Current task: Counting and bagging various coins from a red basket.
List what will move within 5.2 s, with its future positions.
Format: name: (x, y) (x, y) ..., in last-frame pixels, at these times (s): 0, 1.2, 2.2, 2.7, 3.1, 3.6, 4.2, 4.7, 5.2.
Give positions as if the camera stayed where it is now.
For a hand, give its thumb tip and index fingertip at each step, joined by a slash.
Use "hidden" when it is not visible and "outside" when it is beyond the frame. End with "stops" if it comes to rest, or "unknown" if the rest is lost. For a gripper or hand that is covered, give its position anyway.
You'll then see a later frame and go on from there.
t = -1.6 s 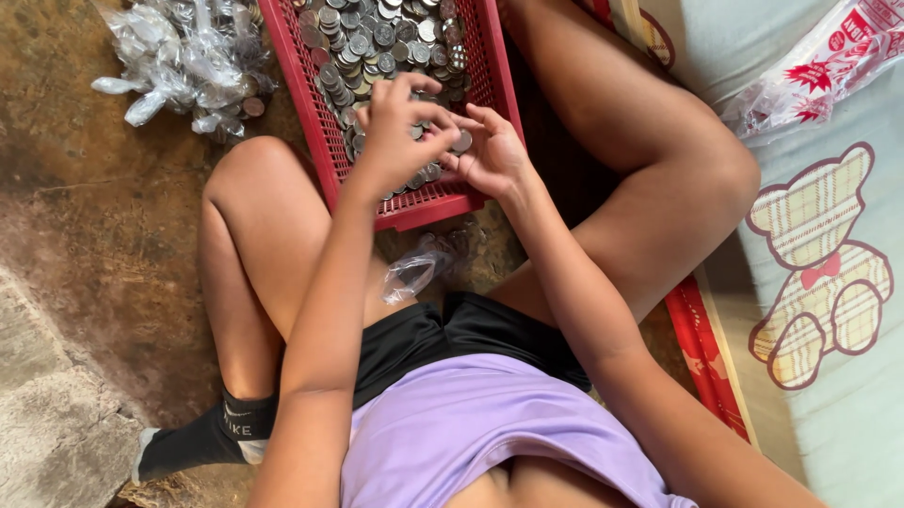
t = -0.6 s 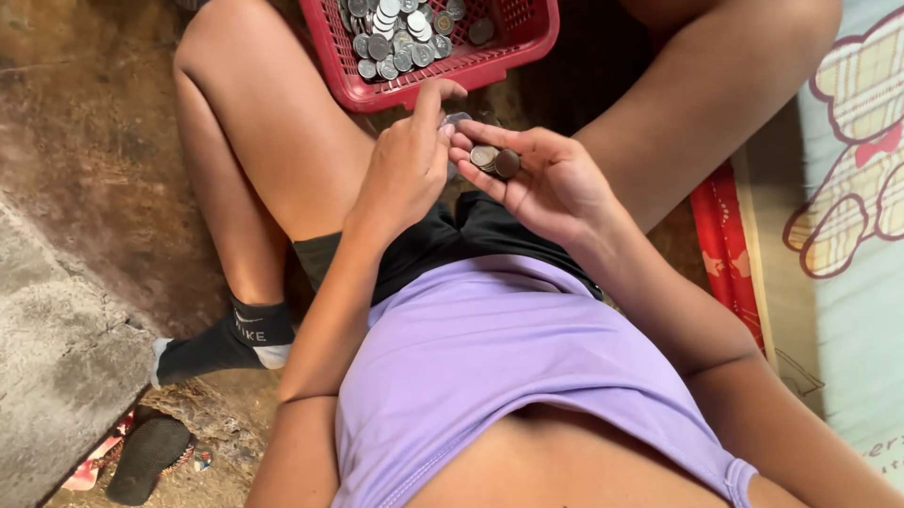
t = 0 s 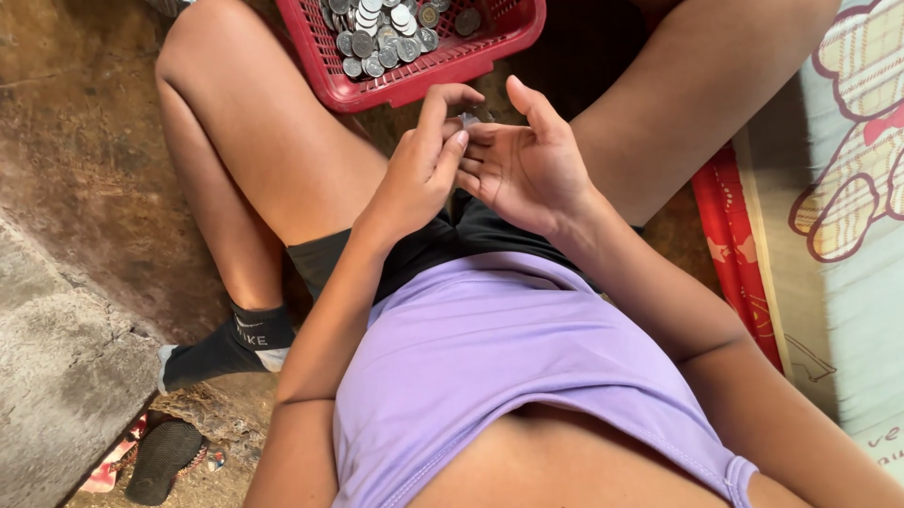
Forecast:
clear plastic coin bag: (469, 121) (422, 174) stops
handful of silver coins: hidden hidden (455, 23) outside outside outside outside (474, 6) (477, 7)
left hand: (464, 134)/(473, 96) (412, 7)/(415, 5) outside outside (391, 4)/outside (392, 28)/outside (398, 40)/(382, 4) (396, 16)/(380, 9) (408, 47)/(387, 31)
right hand: (519, 80)/(449, 124) outside outside outside outside outside outside outside outside

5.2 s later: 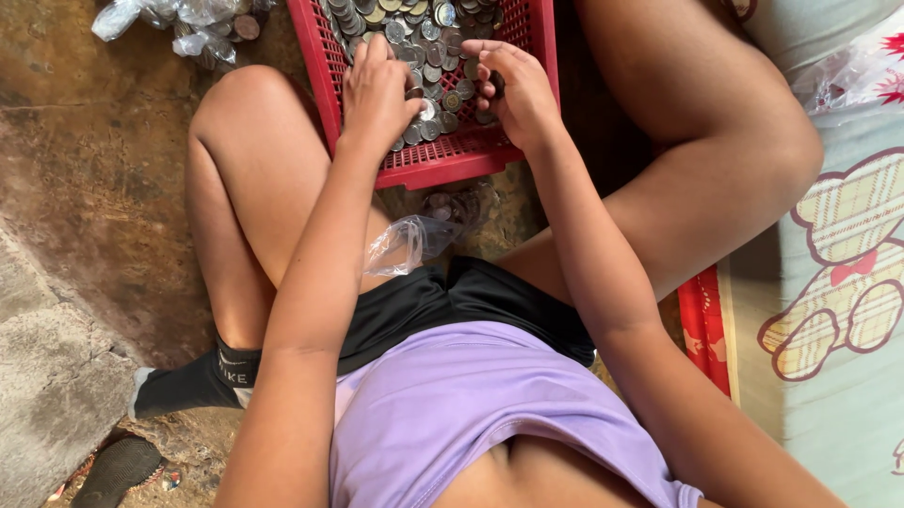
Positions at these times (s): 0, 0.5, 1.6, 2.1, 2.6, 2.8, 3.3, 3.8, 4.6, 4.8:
left hand: (427, 104)/(410, 88) (431, 84)/(421, 69) (430, 71)/(426, 79) (415, 39)/(413, 13) (423, 60)/(415, 40) (410, 51)/(410, 37) (429, 61)/(414, 44) (438, 46)/(436, 24) (431, 125)/(422, 108) (428, 113)/(424, 105)
right hand: (485, 56)/(467, 44) (492, 51)/(474, 40) (497, 41)/(477, 45) (500, 38)/(477, 47) (492, 53)/(481, 49) (490, 62)/(480, 45) (491, 59)/(480, 45) (493, 46)/(472, 56) (502, 39)/(495, 59) (502, 38)/(494, 58)

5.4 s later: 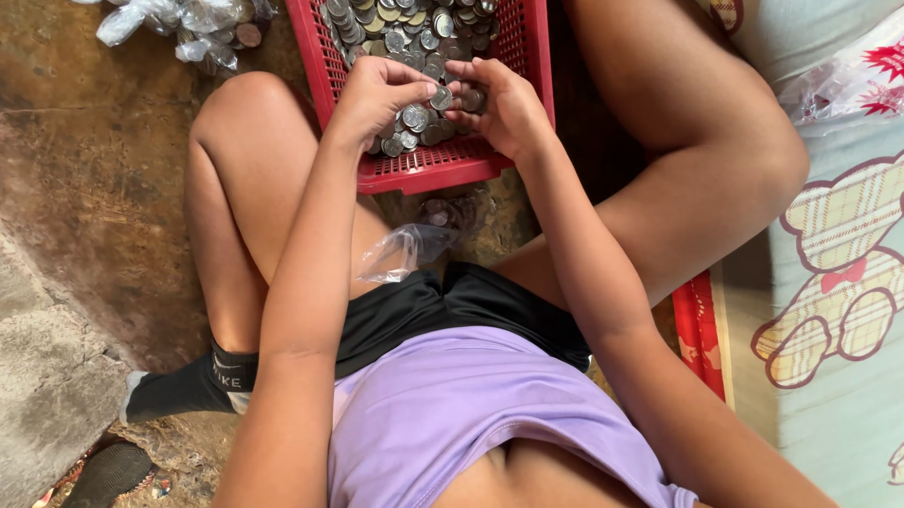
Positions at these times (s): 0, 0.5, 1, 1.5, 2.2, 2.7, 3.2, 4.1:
handful of silver coins: (473, 99) (493, 88) (469, 100) (505, 93) (484, 96) (510, 79) (505, 77) (477, 91)
left hand: (432, 89)/(434, 84) (404, 102)/(414, 100) (457, 91)/(454, 71) (421, 128)/(436, 116) (461, 72)/(456, 47) (418, 117)/(415, 124) (432, 82)/(429, 64) (433, 30)/outside
right hand: (478, 62)/(452, 66) (488, 58)/(472, 56) (478, 57)/(448, 69) (495, 50)/(491, 69) (483, 49)/(471, 69) (503, 38)/(502, 68) (498, 41)/(492, 63) (482, 51)/(467, 64)

